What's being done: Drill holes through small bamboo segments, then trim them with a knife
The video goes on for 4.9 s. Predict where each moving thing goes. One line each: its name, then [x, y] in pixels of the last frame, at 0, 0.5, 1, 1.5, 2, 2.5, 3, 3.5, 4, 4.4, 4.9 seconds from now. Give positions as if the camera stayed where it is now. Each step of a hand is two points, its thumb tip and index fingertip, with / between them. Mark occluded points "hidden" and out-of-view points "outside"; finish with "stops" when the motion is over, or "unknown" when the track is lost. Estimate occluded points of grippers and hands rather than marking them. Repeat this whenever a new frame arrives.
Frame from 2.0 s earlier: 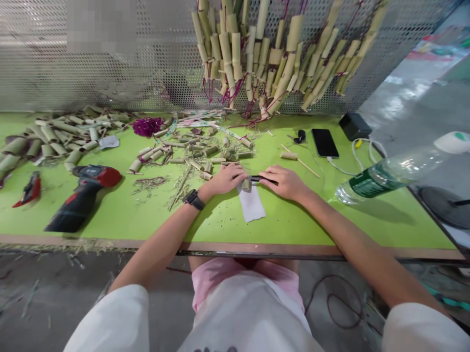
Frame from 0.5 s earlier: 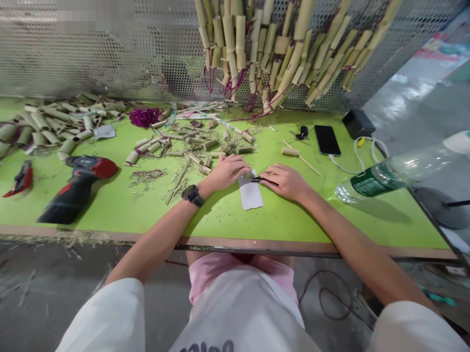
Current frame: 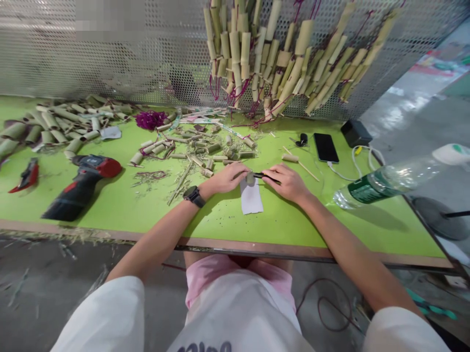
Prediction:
yellow and black utility knife: [267, 177] [264, 182] [266, 178] [265, 180] [265, 183] [266, 178] [265, 184] [267, 178] [268, 181] [265, 190] [268, 180]
left hand: [248, 173]/[250, 177] [247, 173]/[249, 177] [249, 173]/[248, 179] [249, 174]/[247, 180] [249, 175]/[249, 180] [249, 175]/[247, 181] [250, 176]/[247, 182] [250, 176]/[246, 182] [251, 178]/[242, 186] [248, 177]/[245, 182] [250, 177]/[246, 182]
right hand: [264, 178]/[258, 174] [260, 183]/[256, 182] [262, 179]/[256, 175] [262, 182]/[256, 178] [261, 185]/[255, 182] [263, 180]/[256, 174] [261, 186]/[255, 182] [263, 179]/[257, 174] [263, 182]/[255, 178] [261, 191]/[255, 189] [264, 182]/[257, 178]

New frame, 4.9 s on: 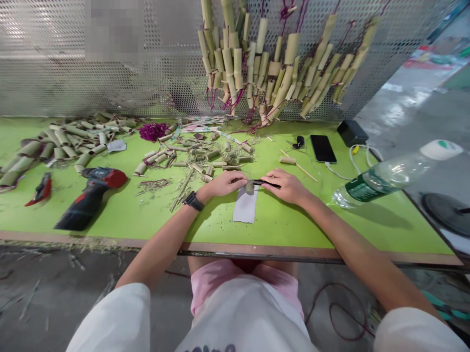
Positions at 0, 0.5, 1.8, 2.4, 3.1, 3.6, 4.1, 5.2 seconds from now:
right hand: [263, 185]/[256, 182] [262, 189]/[257, 187] [259, 194]/[253, 191] [259, 186]/[254, 183] [262, 187]/[257, 185] [260, 183]/[254, 180] [259, 186]/[253, 183] [257, 193]/[251, 189]

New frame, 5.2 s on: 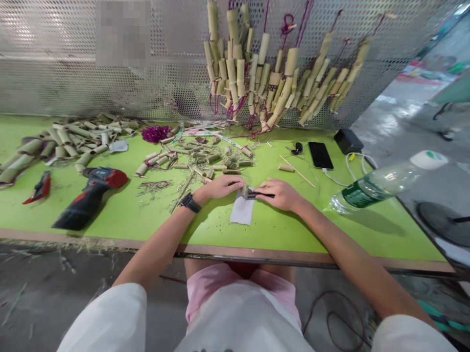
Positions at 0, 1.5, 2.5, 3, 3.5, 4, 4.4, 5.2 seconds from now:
yellow and black utility knife: [261, 194] [264, 187] [262, 191] [263, 185] [266, 183] [270, 181] [270, 183] [267, 188]
left hand: [244, 184]/[242, 190] [245, 185]/[243, 190] [244, 185]/[243, 190] [245, 186]/[240, 194] [246, 186]/[242, 191] [245, 186]/[253, 174] [239, 180]/[248, 177] [248, 185]/[251, 181]
right hand: [256, 196]/[250, 192] [259, 189]/[253, 186] [256, 193]/[251, 190] [257, 187]/[252, 183] [262, 184]/[258, 181] [265, 184]/[266, 182] [265, 186]/[265, 184] [261, 192]/[259, 187]

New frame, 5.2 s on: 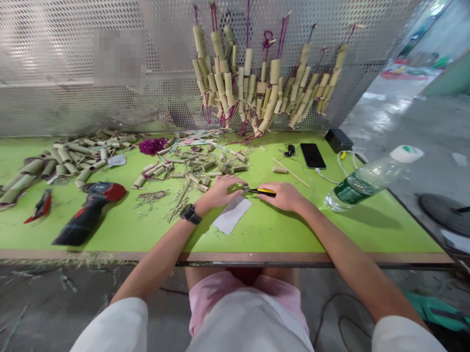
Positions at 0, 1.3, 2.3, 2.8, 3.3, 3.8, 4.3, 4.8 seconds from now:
left hand: [243, 190]/[246, 185] [240, 180]/[241, 191] [244, 188]/[244, 195] [243, 187]/[241, 195] [244, 187]/[242, 194] [241, 190]/[243, 195] stops

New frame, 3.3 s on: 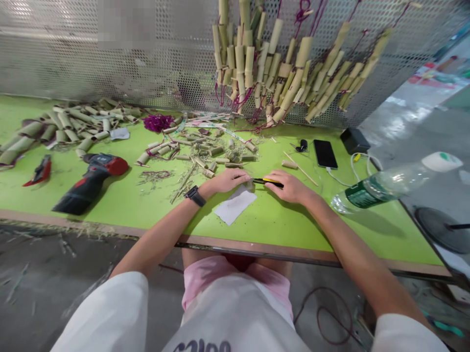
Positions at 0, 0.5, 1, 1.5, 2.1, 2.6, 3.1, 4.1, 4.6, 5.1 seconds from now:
right hand: [265, 184]/[260, 182] [264, 186]/[259, 185] [264, 186]/[259, 186] [264, 188]/[258, 187] [262, 192]/[257, 192] [266, 183]/[261, 181] [264, 184]/[258, 181] [263, 190]/[258, 188] [297, 157]/[299, 154] [305, 152]/[321, 152]

